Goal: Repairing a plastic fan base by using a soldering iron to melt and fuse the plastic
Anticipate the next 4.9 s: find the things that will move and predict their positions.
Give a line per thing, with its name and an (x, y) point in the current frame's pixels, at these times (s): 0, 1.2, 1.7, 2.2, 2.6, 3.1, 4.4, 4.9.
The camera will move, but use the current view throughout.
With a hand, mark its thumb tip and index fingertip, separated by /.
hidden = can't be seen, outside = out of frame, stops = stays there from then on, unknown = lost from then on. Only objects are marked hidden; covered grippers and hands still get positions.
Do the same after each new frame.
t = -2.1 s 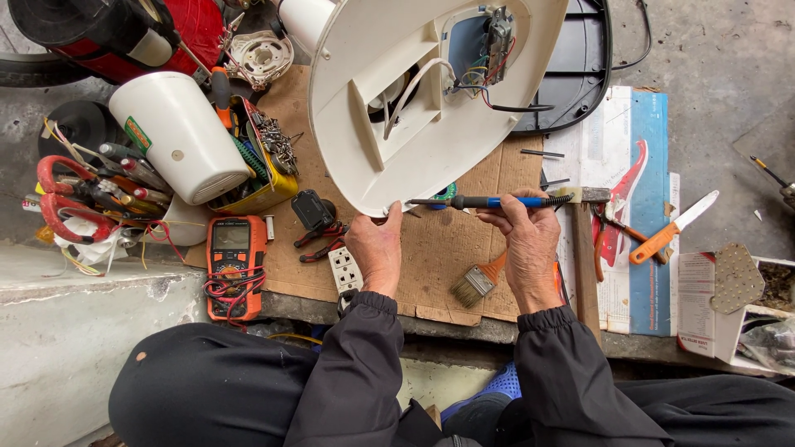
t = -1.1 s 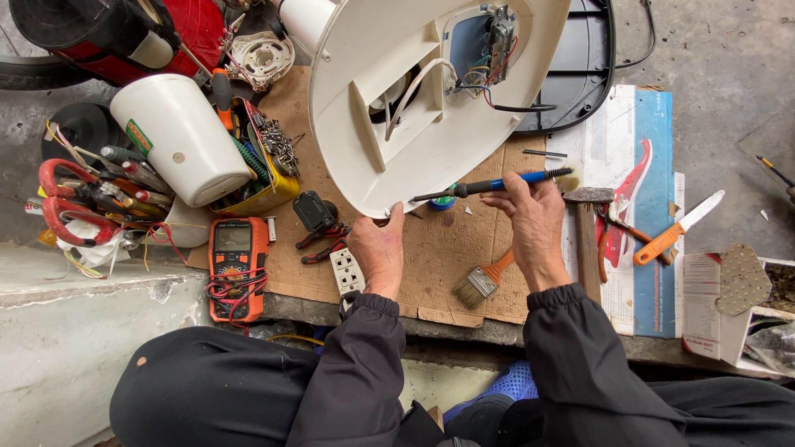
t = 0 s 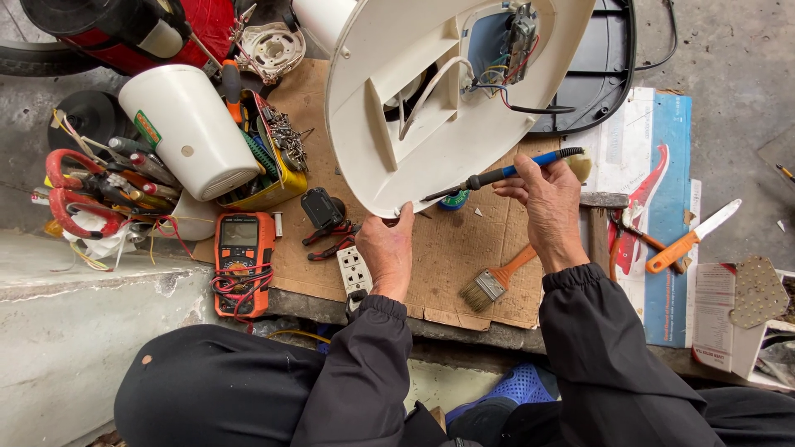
blue and black soldering iron: (504, 171) (500, 160) (499, 160) (501, 160) (501, 160) (503, 161) (495, 147) (494, 160)
left hand: (409, 206)/(394, 217) (409, 205)/(394, 216) (408, 204)/(394, 216) (408, 205)/(393, 218) (408, 204)/(394, 216) (372, 211)/(366, 193) stops
right hand: (516, 155)/(524, 158) (514, 143)/(519, 144) (514, 141)/(519, 143) (516, 141)/(520, 141) (516, 143)/(519, 142) (516, 144)/(520, 144) (510, 126)/(517, 124) (511, 141)/(516, 141)

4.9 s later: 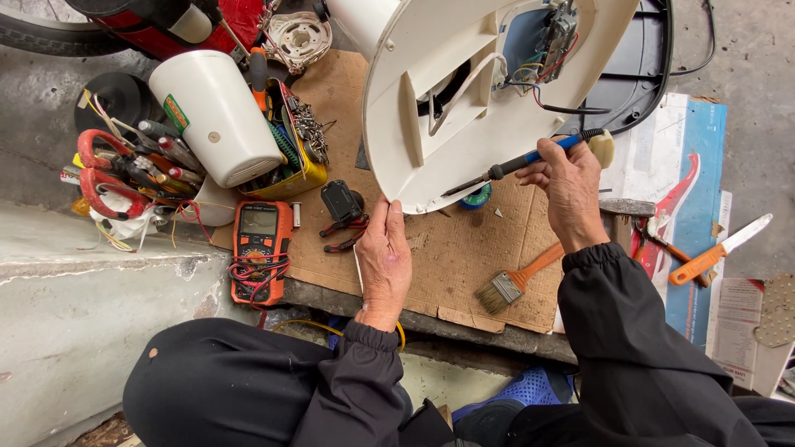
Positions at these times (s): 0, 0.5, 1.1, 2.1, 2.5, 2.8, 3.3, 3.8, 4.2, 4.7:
white plastic fan base: (484, 81) (484, 81) (480, 85) outside outside outside outside stops
blue and black soldering iron: (522, 161) (525, 172) (527, 207) (528, 216) (509, 214) (462, 221) (457, 223) (427, 297) (413, 303) (429, 286)
left hand: (394, 207)/(392, 190) (396, 206)/(394, 191) (395, 206)/(394, 194) (340, 122)/(356, 152) (231, 79)/(266, 136) (211, 91)/(253, 120) (209, 96)/(248, 126) (218, 93)/(251, 134) (215, 91)/(248, 139) (216, 92)/(242, 146)
right hand: (540, 144)/(545, 144) (545, 157)/(550, 159) (549, 199)/(552, 205) (570, 221)/(572, 225) (537, 225)/(545, 219) (488, 227)/(494, 224) (479, 224)/(491, 219) (428, 315)/(429, 295) (410, 321)/(413, 307) (432, 305)/(438, 289)

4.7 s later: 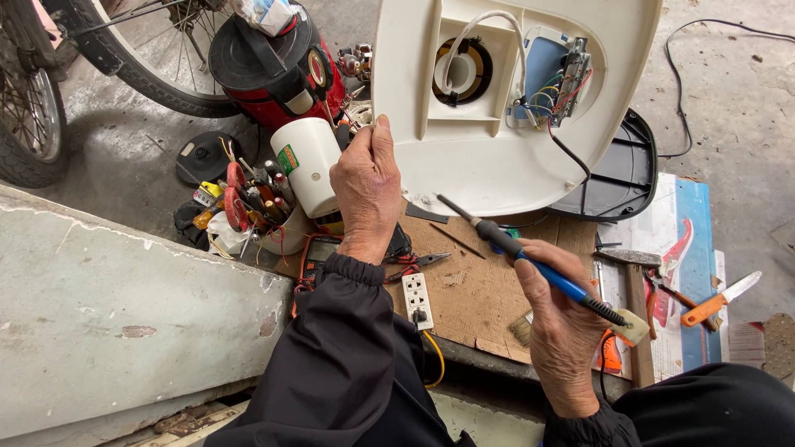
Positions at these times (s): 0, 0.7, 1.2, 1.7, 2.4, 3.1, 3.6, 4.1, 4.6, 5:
blue and black soldering iron: (518, 252) (505, 258) (510, 257) (511, 256) (519, 251) (524, 243) (524, 244) (528, 236) (552, 244) (533, 240)
right hand: (521, 265)/(525, 254) (502, 272)/(504, 258) (507, 270)/(509, 258) (511, 267)/(513, 255) (523, 260)/(524, 248) (530, 252)/(533, 240) (528, 249)/(530, 239) (537, 239)/(540, 230) (564, 243)/(567, 240) (541, 238)/(544, 233)

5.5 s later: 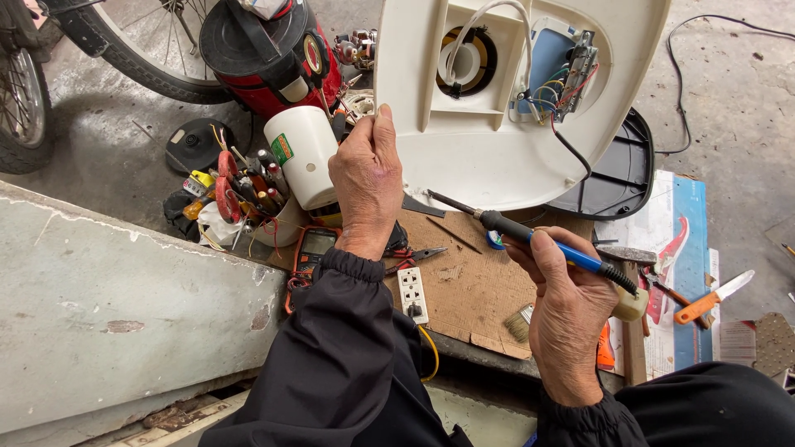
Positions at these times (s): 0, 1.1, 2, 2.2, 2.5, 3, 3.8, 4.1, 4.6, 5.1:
blue and black soldering iron: (528, 236) (523, 241) (514, 245) (513, 249) (520, 248) (512, 252) (530, 234) (529, 234) (528, 232) (520, 245)
right hand: (539, 237)/(542, 234) (528, 245)/(529, 238) (513, 255)/(513, 245) (511, 259)/(511, 250) (521, 259)/(524, 248) (509, 265)/(511, 255) (543, 242)/(542, 233) (542, 240)/(542, 232) (534, 240)/(530, 227) (520, 260)/(518, 252)

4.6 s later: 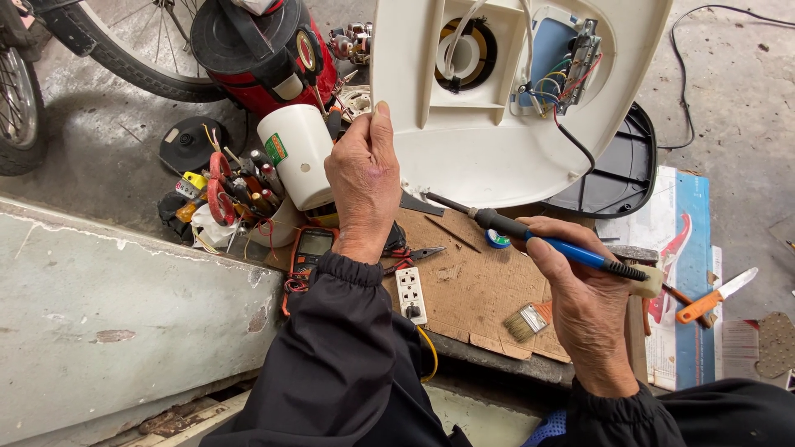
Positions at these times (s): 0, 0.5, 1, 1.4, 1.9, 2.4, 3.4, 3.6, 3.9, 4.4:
white plastic fan base: (511, 66) (511, 66) (512, 62) (510, 61) (509, 57) (511, 56) (527, 57) (526, 56) (518, 58) (520, 62)
blue and black soldering iron: (528, 235) (519, 248) (523, 243) (526, 233) (530, 184) (529, 160) (492, 280) (517, 267) (557, 204) (542, 203)
left hand: (381, 110)/(384, 147) (383, 109)/(385, 150) (382, 109)/(385, 148) (379, 109)/(382, 149) (378, 108)/(378, 151) (380, 107)/(381, 149) (407, 107)/(409, 144) (405, 108)/(405, 145) (395, 111)/(396, 147) (390, 109)/(400, 137)
right hand: (534, 244)/(530, 230) (519, 263)/(517, 255) (529, 258)/(529, 245) (535, 244)/(535, 230) (546, 177)/(549, 177) (543, 149)/(544, 156) (475, 275)/(475, 261) (496, 271)/(503, 250) (578, 197)/(587, 200) (560, 198)/(562, 199)

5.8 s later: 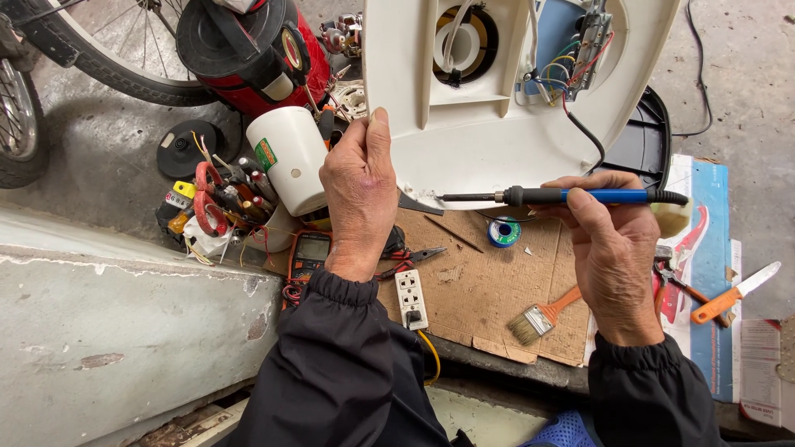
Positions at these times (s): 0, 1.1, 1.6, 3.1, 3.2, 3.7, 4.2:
white plastic fan base: (514, 56) (512, 56) (513, 56) (506, 54) (503, 51) (501, 36) (499, 37)
blue and black soldering iron: (562, 196) (560, 202) (564, 208) (460, 81) (454, 78) (431, 62) (431, 71)
left hand: (377, 116)/(378, 161) (376, 116)/(377, 161) (375, 115)/(374, 162) (380, 114)/(384, 148) (380, 113)/(376, 159) (377, 116)/(366, 171) (375, 116)/(382, 162)
right hand: (575, 195)/(586, 185) (573, 204)/(581, 193) (580, 212)/(593, 200) (446, 81)/(460, 65) (440, 81)/(448, 61) (415, 72)/(424, 47) (419, 86)/(422, 59)

